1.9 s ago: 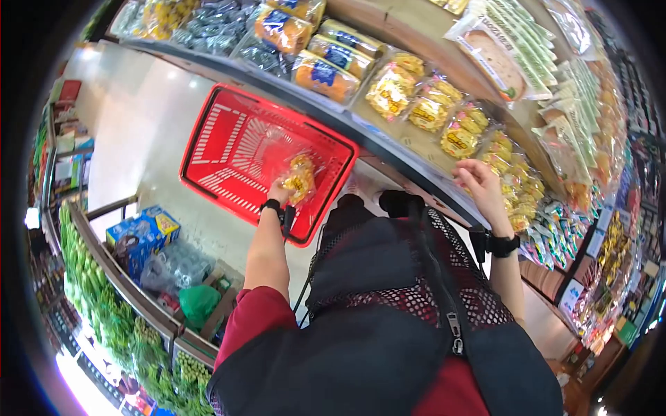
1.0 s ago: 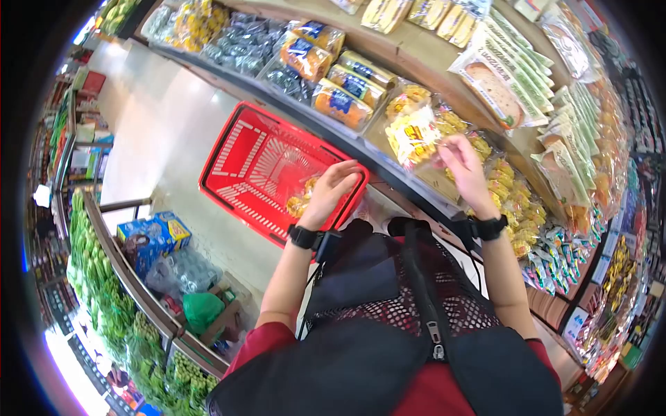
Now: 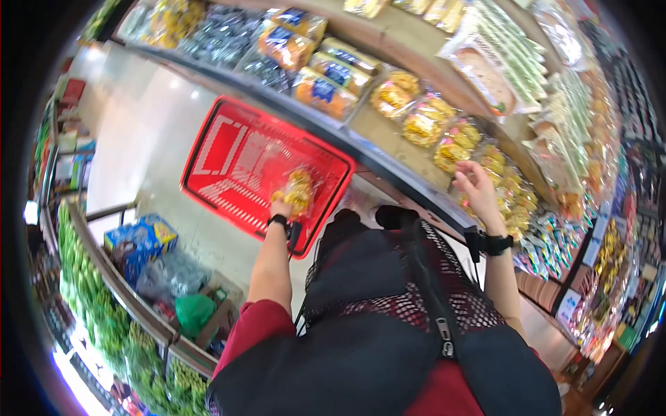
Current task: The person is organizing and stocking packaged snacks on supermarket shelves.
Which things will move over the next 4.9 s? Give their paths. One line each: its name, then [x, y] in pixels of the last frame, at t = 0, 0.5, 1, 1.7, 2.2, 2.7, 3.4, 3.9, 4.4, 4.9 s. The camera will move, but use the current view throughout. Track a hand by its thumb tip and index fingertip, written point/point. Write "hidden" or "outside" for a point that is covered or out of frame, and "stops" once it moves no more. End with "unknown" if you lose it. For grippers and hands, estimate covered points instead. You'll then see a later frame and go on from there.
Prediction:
yellow pastry in clear wrapper: [450, 157] [450, 157] [451, 161] [361, 189] [295, 207] stops
yellow pastry in clear wrapper: hidden hidden hidden [455, 144] [455, 144] [460, 145] [405, 186] [290, 195] [293, 197] [269, 190]
left hand: [291, 203]/[284, 199] [293, 186]/[283, 178] [326, 170]/[321, 159] [349, 186]/[353, 174] [290, 214]/[284, 207] [288, 193]/[280, 185] [393, 185]/[396, 165] [284, 194]/[280, 191] [301, 196]/[298, 189] [264, 191]/[259, 190]
right hand: [457, 175]/[457, 163] [469, 164]/[475, 158] [470, 162]/[475, 158] [411, 177]/[407, 167] [441, 178]/[438, 175] [469, 151]/[475, 141] [431, 177]/[428, 175] [445, 183]/[439, 177] [472, 157]/[475, 147] [478, 140]/[478, 136]

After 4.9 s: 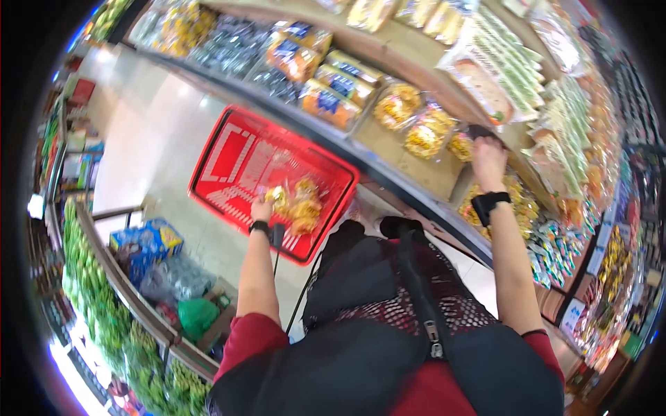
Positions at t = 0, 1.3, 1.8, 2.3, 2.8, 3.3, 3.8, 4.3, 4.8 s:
yellow pastry in clear wrapper: [463, 146] [410, 190] [293, 199] [307, 208] [310, 205] [310, 205] hidden hidden hidden
yellow pastry in clear wrapper: [423, 141] [423, 141] [423, 141] [423, 141] [424, 146] [413, 185] [297, 199] [306, 206] [309, 205]
yellow pastry in clear wrapper: hidden hidden hidden hidden hidden [432, 130] [432, 130] [432, 130] [444, 143]
left hand: [271, 198]/[266, 197] [385, 191]/[386, 168] [292, 196]/[285, 185] [303, 208]/[292, 201] [304, 194]/[295, 183] [367, 160]/[391, 165] [294, 198]/[289, 189] [295, 226]/[291, 216] [307, 191]/[300, 177]
right hand: [478, 149]/[478, 146] [434, 186]/[433, 184] [452, 191]/[447, 186] [451, 160]/[457, 145] [442, 145]/[449, 142] [459, 172]/[455, 172] [449, 179]/[442, 178] [444, 151]/[450, 144] [458, 139]/[461, 145]

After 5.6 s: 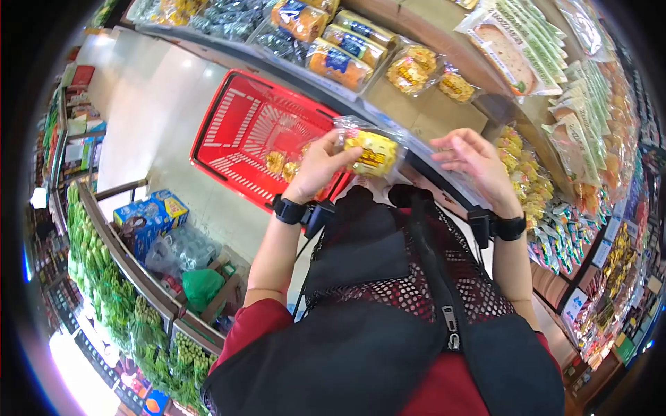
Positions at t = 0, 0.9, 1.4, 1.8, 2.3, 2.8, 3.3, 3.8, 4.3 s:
yellow pastry in clear wrapper: [370, 152] [279, 168] [279, 161] stops
yellow pastry in clear wrapper: [456, 86] [456, 86] [456, 86] [454, 87] [459, 151] [348, 149] [276, 165] [285, 178] hidden
yellow pastry in clear wrapper: [408, 74] [408, 74] [408, 74] [408, 74] [408, 74] [408, 74] [408, 74] [408, 74] [438, 101]
left hand: [359, 150]/[360, 139] [268, 167]/[264, 166] [276, 176]/[258, 164] [280, 177]/[264, 165] [375, 133]/[388, 129] [333, 147]/[337, 140] [279, 175]/[275, 169] [271, 165]/[252, 153] [321, 137]/[324, 128]
right hand: [455, 137]/[445, 142] [469, 147]/[460, 151] [476, 122]/[478, 118] [466, 95]/[469, 98] [500, 139]/[493, 141] [457, 143]/[446, 144] [459, 150]/[451, 152] [435, 83]/[445, 83] [478, 98]/[475, 101]

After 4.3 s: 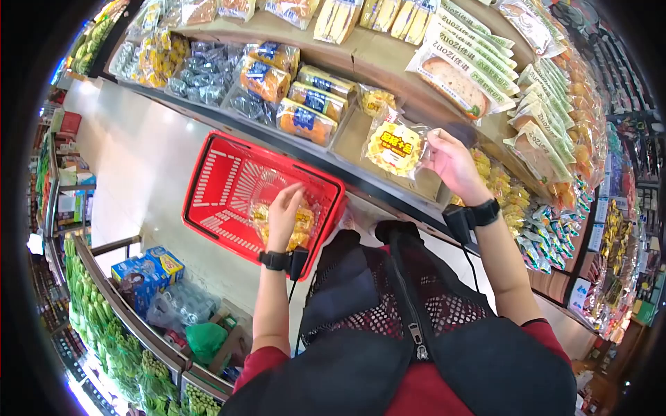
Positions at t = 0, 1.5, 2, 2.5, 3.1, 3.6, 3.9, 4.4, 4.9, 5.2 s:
yellow pastry in clear wrapper: [394, 148] [275, 231] stops
yellow pastry in clear wrapper: [377, 101] [377, 104] [397, 145] [351, 208] [269, 231] [269, 229] [353, 200] [443, 145] [448, 138] [442, 139]
left hand: [298, 193]/[300, 184] [285, 231]/[275, 217] [322, 210]/[321, 199] [343, 208]/[345, 193] [290, 244]/[278, 233] [283, 235]/[279, 235] [332, 203]/[330, 196] [358, 193]/[352, 176] [331, 224]/[323, 213] [316, 231]/[306, 222]
right hand: [432, 135]/[429, 139] [394, 108]/[405, 103] [426, 135]/[419, 136] [394, 177]/[384, 181] [401, 183]/[393, 187] [408, 184]/[402, 188] [385, 216]/[381, 171] [447, 150]/[450, 137] [437, 169]/[439, 159] [426, 162]/[424, 162]

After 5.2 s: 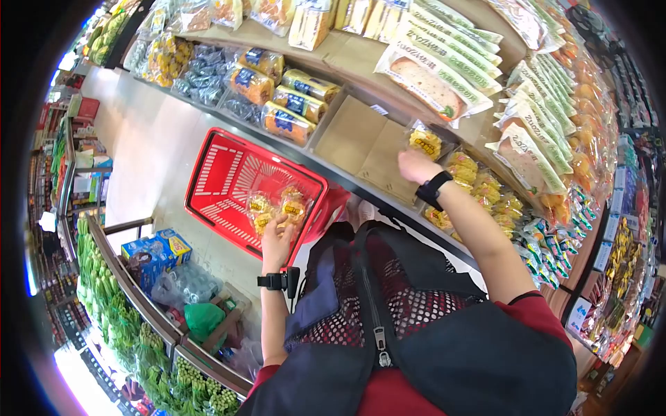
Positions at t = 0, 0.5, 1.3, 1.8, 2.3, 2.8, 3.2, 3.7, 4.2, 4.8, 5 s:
yellow pastry in clear wrapper: [262, 222] hidden hidden hidden hidden hidden [264, 219] [285, 198] [411, 165] stops
yellow pastry in clear wrapper: hidden [264, 220] [323, 195] [418, 160] [420, 157] [420, 151] stops
left hand: [290, 226]/[283, 217] [278, 227]/[267, 217] [306, 198]/[303, 192] [403, 154]/[403, 143] [415, 145]/[417, 134] [263, 166]/[261, 163] [283, 224]/[275, 218] [262, 200]/[260, 196] [403, 156]/[405, 151] [411, 174]/[400, 134] [391, 166]/[385, 135]
right hand: [405, 164]/[405, 164] [389, 188]/[391, 175] [324, 208]/[315, 174] [433, 163]/[445, 152] [458, 198]/[464, 186] [436, 188]/[437, 179] [413, 187]/[413, 178] [351, 203]/[352, 170] [421, 176]/[428, 169] [439, 172]/[442, 163] [445, 188]/[448, 178]

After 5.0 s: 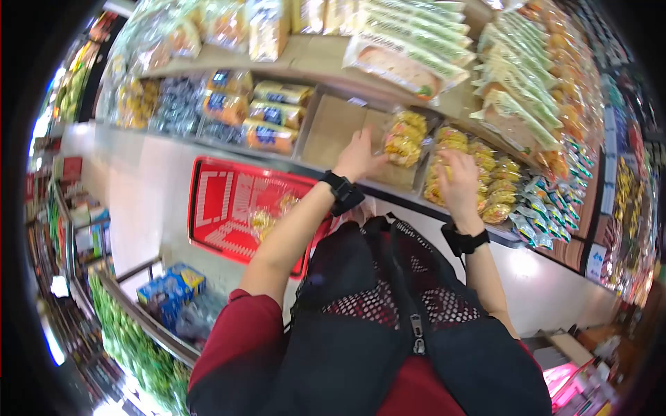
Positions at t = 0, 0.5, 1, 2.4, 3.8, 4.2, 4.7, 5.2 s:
yellow pastry in clear wrapper: [295, 218] [295, 218] [295, 218] hidden [286, 200] [392, 179] [399, 162] [398, 173]
yellow pastry in clear wrapper: hidden hidden [271, 234] [399, 159] [401, 153] stops
left hand: [381, 155]/[368, 126] [274, 225]/[266, 221] [286, 222]/[281, 222] [376, 164]/[373, 149] [254, 214]/[254, 214] [369, 168]/[367, 166] [378, 153]/[374, 150] [369, 173]/[369, 167]
right hand: [438, 167]/[439, 156] [413, 173]/[410, 167] [405, 180]/[401, 174] [415, 160]/[418, 151] [348, 202]/[342, 173] [409, 186]/[410, 173] [422, 163]/[423, 159] [421, 175]/[418, 166]

